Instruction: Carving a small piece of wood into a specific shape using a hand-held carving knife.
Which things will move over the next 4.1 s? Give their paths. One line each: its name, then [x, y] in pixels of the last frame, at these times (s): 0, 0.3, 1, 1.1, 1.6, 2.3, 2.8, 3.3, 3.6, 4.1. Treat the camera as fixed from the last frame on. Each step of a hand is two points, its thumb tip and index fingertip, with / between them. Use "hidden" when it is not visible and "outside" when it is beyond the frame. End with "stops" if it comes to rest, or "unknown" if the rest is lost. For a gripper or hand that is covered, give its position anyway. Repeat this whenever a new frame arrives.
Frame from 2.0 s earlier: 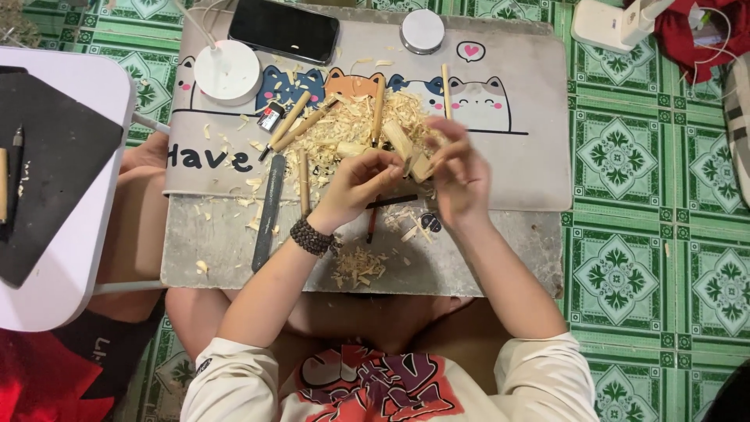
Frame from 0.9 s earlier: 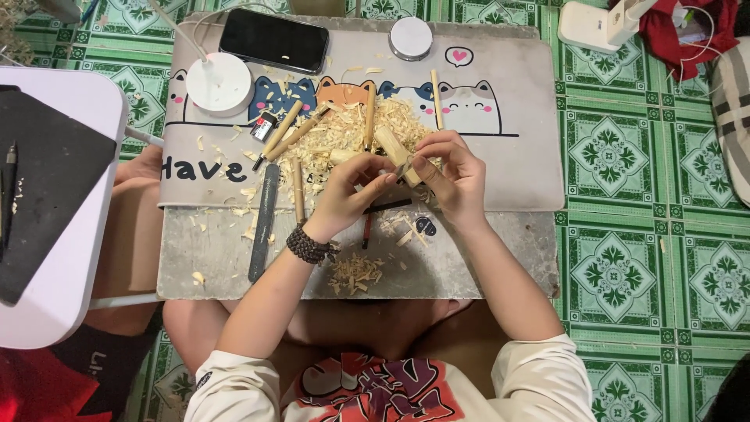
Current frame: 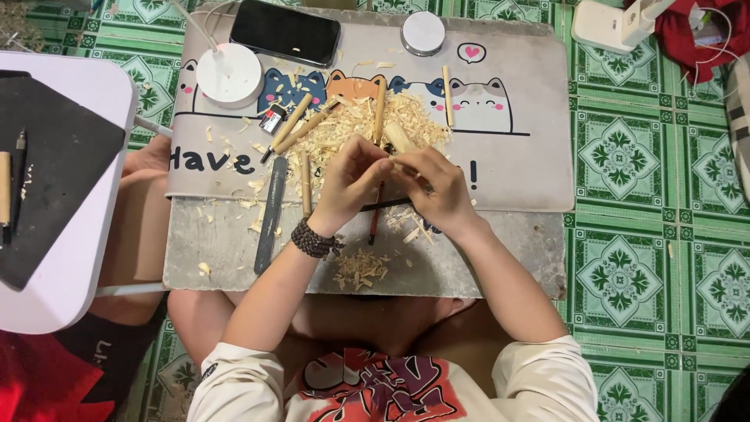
small clear plastic blade tube: [393, 161] hidden hidden hidden hidden hidden hidden [428, 182] [411, 167] hidden
left hand: [390, 161]/[387, 155] [395, 163]/[393, 158] [397, 172]/[409, 162] [403, 174]/[412, 160] [403, 187]/[412, 186] [422, 211]/[430, 204] [427, 200]/[437, 197] [399, 167]/[408, 199] [393, 167]/[407, 168] [429, 206]/[440, 195]
right hand: [395, 170]/[393, 159] [401, 172]/[392, 165] [391, 182]/[382, 168] [391, 176]/[382, 164] [396, 185]/[392, 173] [376, 201]/[366, 180] [379, 197]/[376, 188] [404, 179]/[387, 171] [414, 171]/[400, 139] [471, 137]/[411, 138]

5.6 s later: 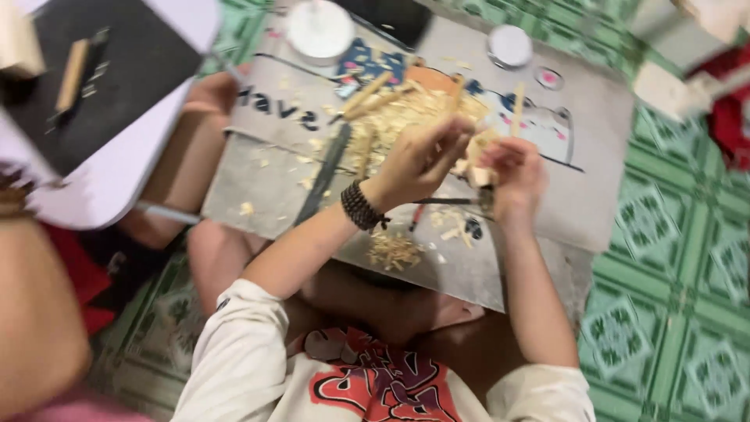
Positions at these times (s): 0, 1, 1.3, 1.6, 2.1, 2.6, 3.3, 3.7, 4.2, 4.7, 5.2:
black craft knife: [451, 202] [451, 202] [451, 202] [451, 202] [451, 202] [440, 200] [503, 181] [515, 159] [463, 136] [453, 155] [462, 158]
left hand: [465, 142]/[475, 131] [116, 73]/[97, 83] [337, 150]/[343, 139] [366, 171]/[365, 150] [394, 181]/[385, 185] [391, 182]/[381, 184] [445, 127]/[445, 112] [437, 129]/[441, 108] [428, 116]/[432, 99] [430, 115]/[426, 77] [428, 116]/[430, 104]
right hand: [537, 150]/[505, 144] [456, 165]/[452, 164] [443, 174]/[444, 173] [449, 168]/[450, 170] [456, 167]/[455, 164] [437, 188]/[433, 188] [481, 182]/[483, 190] [534, 165]/[539, 166] [471, 164]/[479, 159] [452, 189]/[441, 156] [454, 178]/[441, 168]

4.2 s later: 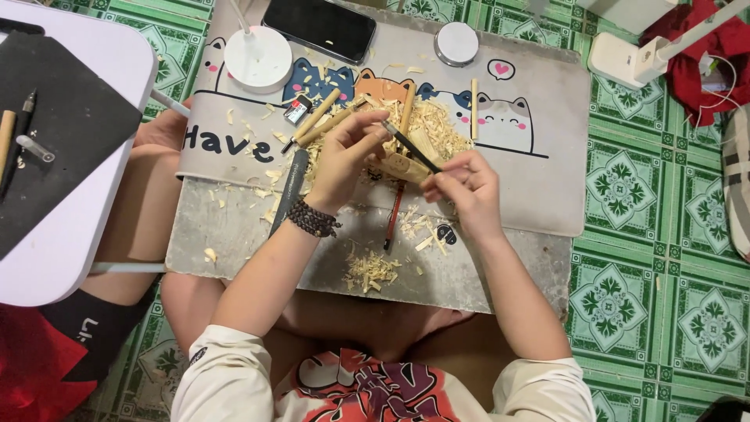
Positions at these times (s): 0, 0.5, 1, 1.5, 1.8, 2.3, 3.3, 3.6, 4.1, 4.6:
black craft knife: [417, 154] [411, 173] [421, 174] [413, 174] [414, 177] [416, 177] stops
left hand: [385, 131]/[387, 114] [386, 131]/[377, 92] [385, 131]/[387, 117] [389, 132]/[393, 120] [389, 138]/[397, 127] [384, 132]/[390, 127] [389, 140]/[393, 135] [389, 139]/[394, 136] [395, 142]/[399, 138] [391, 138]/[403, 146]
right hand: [436, 173]/[443, 166] [421, 201]/[405, 168] [422, 189]/[408, 179] [421, 182]/[404, 182] [417, 189]/[408, 168] [417, 188]/[410, 162] [425, 176]/[418, 167] [424, 174]/[418, 167] [424, 175]/[418, 165] [423, 177]/[414, 170]

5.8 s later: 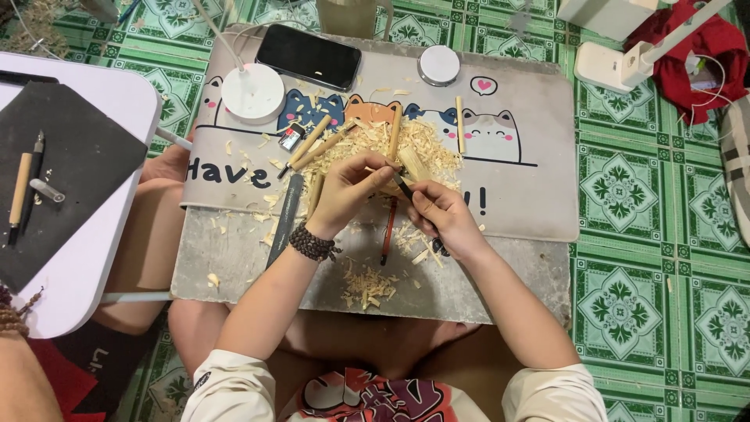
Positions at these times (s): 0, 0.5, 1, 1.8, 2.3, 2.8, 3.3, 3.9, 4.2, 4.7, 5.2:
left hand: [393, 166]/[396, 164] [399, 168]/[400, 158] [395, 167]/[396, 164] [388, 160]/[387, 163] [399, 169]/[397, 168] [387, 164]/[388, 163] [378, 157]/[386, 159] [396, 170]/[395, 168] [389, 164]/[392, 158] [383, 163]/[386, 166] [383, 159]/[388, 158]

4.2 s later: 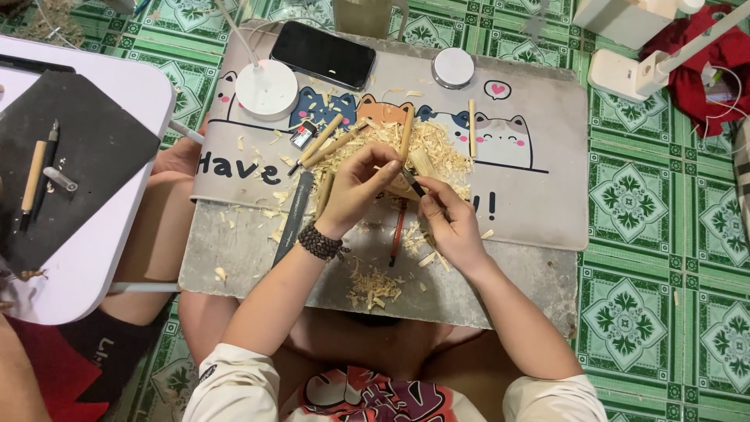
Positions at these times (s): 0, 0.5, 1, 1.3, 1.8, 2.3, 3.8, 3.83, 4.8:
black craft knife: [418, 189] [417, 189] [419, 188] [419, 189] [416, 201] [420, 206] [419, 195] stops
left hand: [400, 164]/[403, 158] [394, 163]/[396, 166] [393, 159]/[398, 159] [408, 172]/[405, 171] [406, 180]/[399, 184] [405, 182]/[404, 181] [409, 179]/[405, 180] [409, 179]/[406, 180] [404, 177]/[413, 178]
right hand: [427, 194]/[415, 181] [427, 195]/[415, 179] [428, 196]/[415, 181] [427, 195]/[415, 180] [420, 198]/[407, 186] [430, 206]/[414, 192] [426, 198]/[416, 185] [426, 199]/[417, 186] [419, 206]/[406, 194]

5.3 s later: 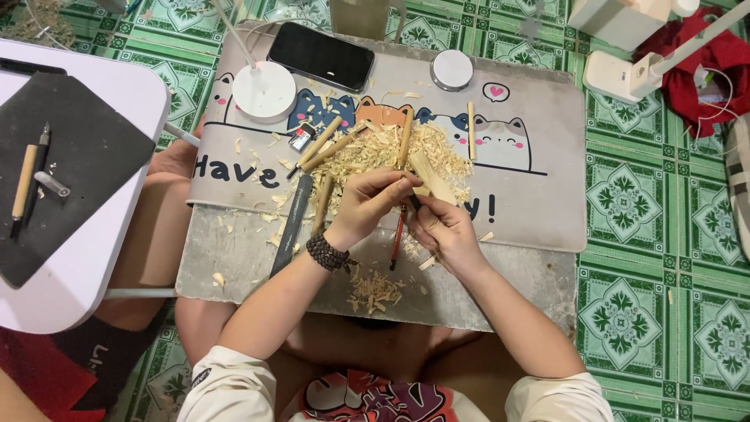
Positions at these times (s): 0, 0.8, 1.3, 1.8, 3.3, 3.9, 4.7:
black craft knife: [415, 202] [428, 204] [427, 207] [429, 213] [378, 176] [388, 203] [413, 190]
plain pale wood block: [432, 179] [432, 179] [432, 179] [432, 179] [440, 185] [451, 184] [457, 197]
left hand: [410, 179]/[418, 179] [411, 181]/[405, 173] [410, 180]/[397, 183] [408, 180]/[398, 186] [377, 160]/[387, 164] [415, 195]/[420, 193] [417, 192]/[426, 184]
right hand: [421, 208]/[409, 192] [417, 202]/[417, 183] [420, 203]/[418, 192] [418, 205]/[417, 200] [430, 200]/[435, 169] [446, 201]/[449, 165] [426, 202]/[430, 168]

